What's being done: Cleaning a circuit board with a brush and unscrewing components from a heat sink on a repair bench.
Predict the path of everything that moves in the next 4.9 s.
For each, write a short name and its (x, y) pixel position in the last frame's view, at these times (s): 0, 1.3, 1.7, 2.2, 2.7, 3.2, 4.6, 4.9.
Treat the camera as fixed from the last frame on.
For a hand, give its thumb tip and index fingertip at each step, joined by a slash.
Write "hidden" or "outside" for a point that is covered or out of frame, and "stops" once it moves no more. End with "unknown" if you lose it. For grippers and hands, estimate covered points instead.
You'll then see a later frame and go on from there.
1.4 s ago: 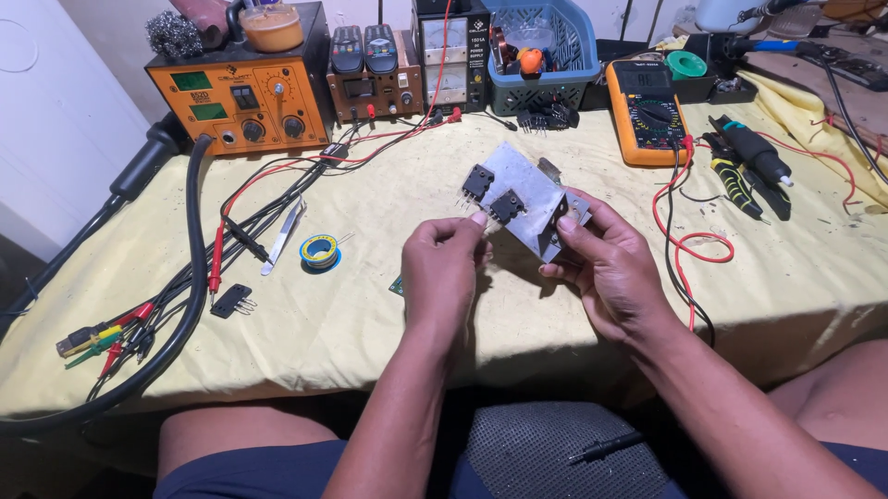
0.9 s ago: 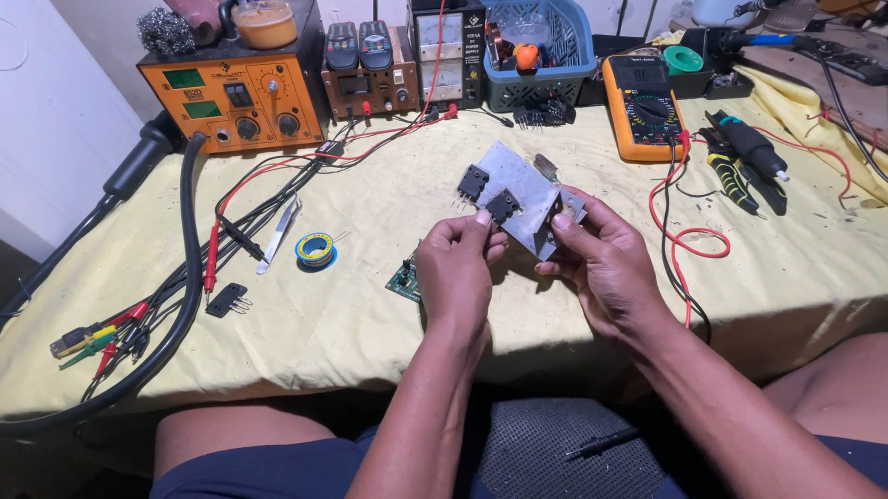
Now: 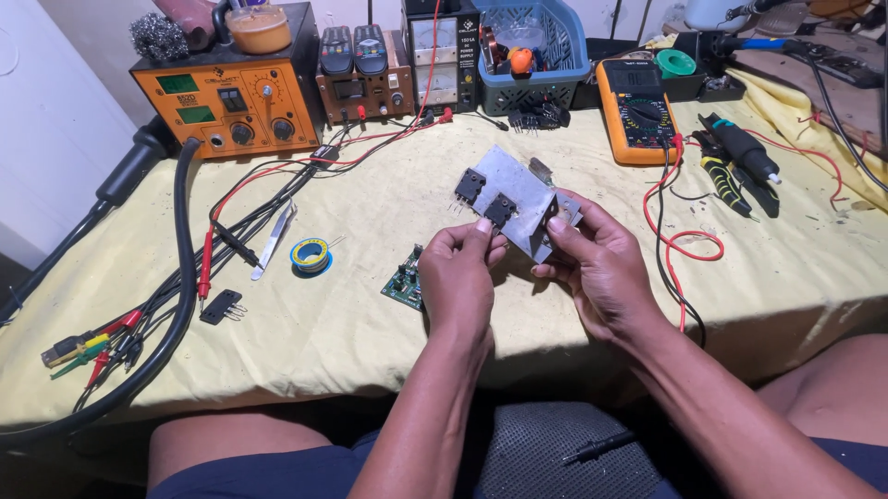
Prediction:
aluminium heat sink with transistors: (520, 202) (498, 218) (488, 224) (486, 216) (486, 215) (483, 217) (486, 209) (487, 210)
small green circuit board: (407, 281) (424, 273) (420, 272) (416, 262) (416, 262) (412, 263) (410, 256) (410, 255)
left hand: (486, 223)/(492, 230) (443, 289)/(409, 258) (444, 290)/(401, 242) (447, 274)/(398, 233) (449, 271)/(398, 232) (448, 270)/(395, 233) (450, 269)/(388, 222) (451, 268)/(386, 222)
right hand: (551, 221)/(553, 192) (528, 234)/(534, 193) (518, 239)/(521, 193) (518, 237)/(526, 191) stops

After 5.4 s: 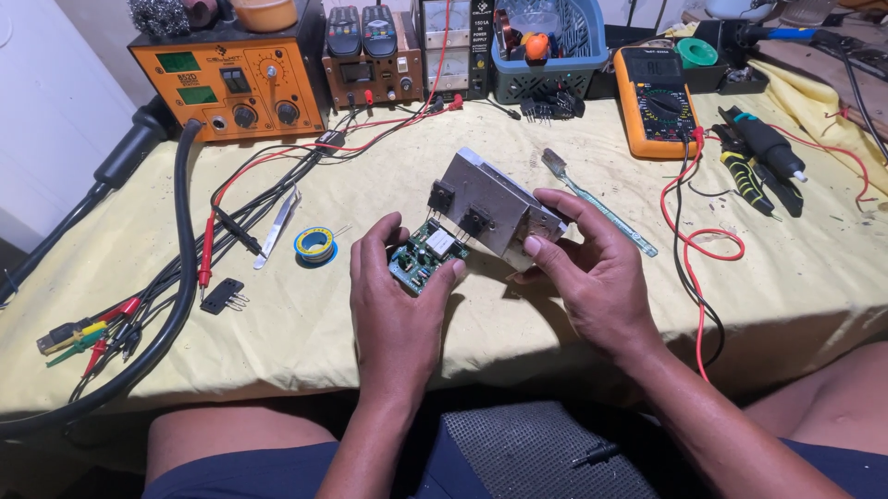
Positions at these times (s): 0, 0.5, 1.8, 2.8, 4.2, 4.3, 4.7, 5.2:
aluminium heat sink with transistors: (495, 208) (499, 206) (496, 207) (496, 207) (509, 204) (514, 202) (531, 200) (531, 204)
left hand: (461, 265)/(395, 217) (459, 264)/(393, 218) (458, 264)/(392, 218) (456, 263)/(390, 217) (454, 271)/(402, 227) (451, 273)/(402, 230) (454, 280)/(407, 235) (432, 257)/(400, 214)
right hand: (530, 241)/(539, 190) (530, 240)/(542, 189) (527, 244)/(536, 192) (526, 247)/(537, 196) (535, 238)/(546, 193) (540, 235)/(552, 194) (559, 227)/(566, 197) (558, 225)/(564, 198)

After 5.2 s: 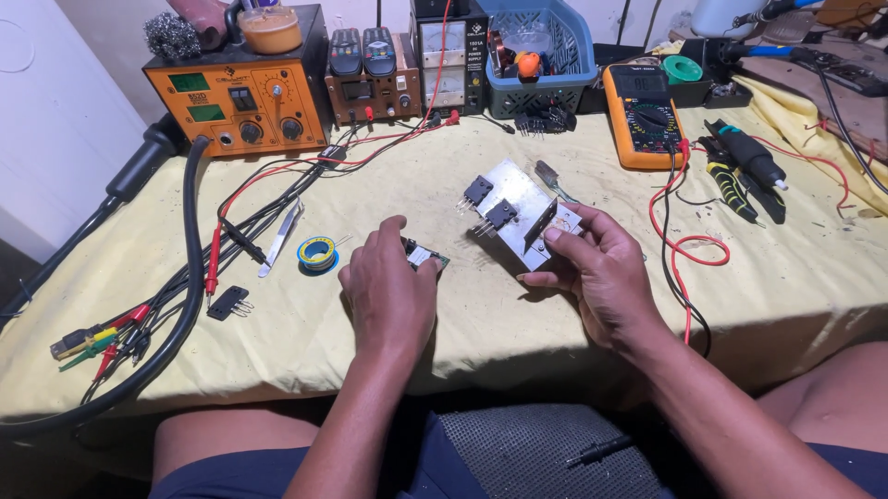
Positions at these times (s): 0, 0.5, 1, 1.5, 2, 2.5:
aluminium heat sink with transistors: (522, 213) (523, 219) (523, 217) (519, 222) (506, 247) (507, 245)
small green circuit board: (418, 261) (418, 261) (413, 241) (401, 236) (388, 248) (388, 248)
left hand: (428, 265)/(398, 224) (436, 274)/(399, 232) (420, 251)/(390, 209) (407, 231)/(392, 204) (462, 239)/(453, 241) (470, 236)/(459, 238)
right hand: (547, 233)/(554, 208) (551, 230)/(551, 210) (553, 228)/(554, 211) (552, 227)/(551, 206) (541, 232)/(538, 218) (537, 180)/(538, 215)

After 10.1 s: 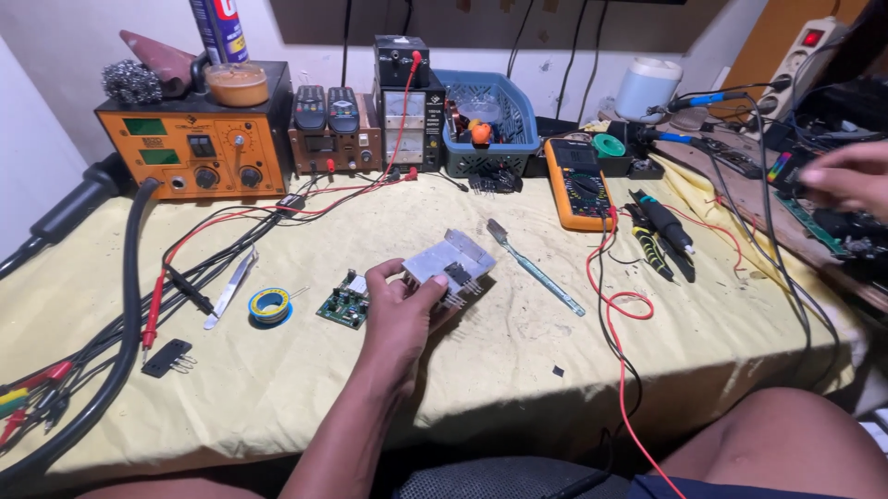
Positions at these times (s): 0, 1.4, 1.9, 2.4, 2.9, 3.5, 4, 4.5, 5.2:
long screwdriver with orange and blue handle: (480, 134) (514, 118) (655, 163) (711, 288) (681, 342) (676, 352) (674, 351) (669, 363) (678, 329)
left hand: (441, 277)/(410, 265) (446, 288)/(419, 255) (449, 293)/(422, 256) (446, 281)/(410, 270) (444, 286)/(407, 264) (446, 289)/(413, 265) stops

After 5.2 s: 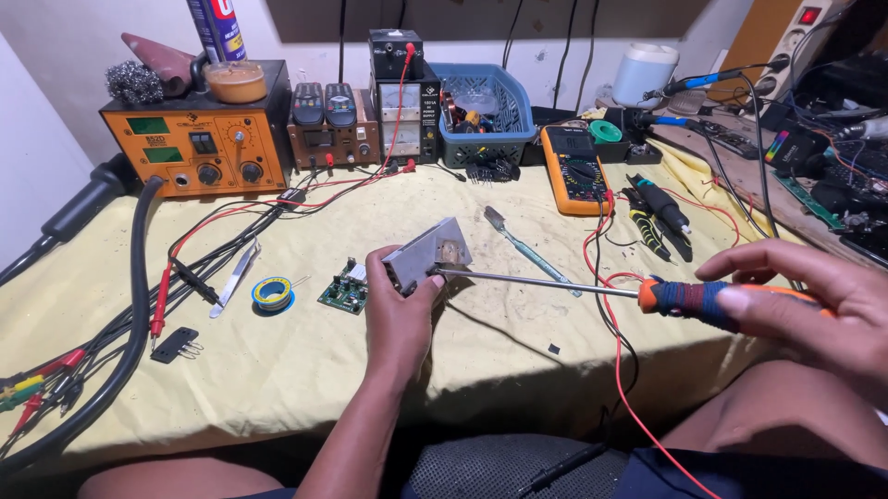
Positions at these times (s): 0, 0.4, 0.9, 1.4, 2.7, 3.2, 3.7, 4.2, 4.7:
long screwdriver with orange and blue handle: (648, 295) (636, 234) (606, 179) (592, 166) (594, 162) (612, 153) (600, 216) (586, 260) (584, 256)
left hand: (435, 278)/(409, 258) (436, 277)/(406, 262) (440, 280)/(400, 255) (440, 279)/(403, 257) (438, 279)/(401, 257) (437, 279)/(401, 260) (438, 277)/(402, 259) (439, 275)/(403, 258) (438, 278)/(391, 261)
right hand: (725, 306)/(706, 281) (744, 191)/(740, 185) (681, 127)/(697, 103) (681, 123)/(670, 87) (672, 125)/(663, 81) (706, 123)/(685, 78) (642, 226)/(648, 206) (612, 294)/(615, 263) (462, 265)/(445, 257)

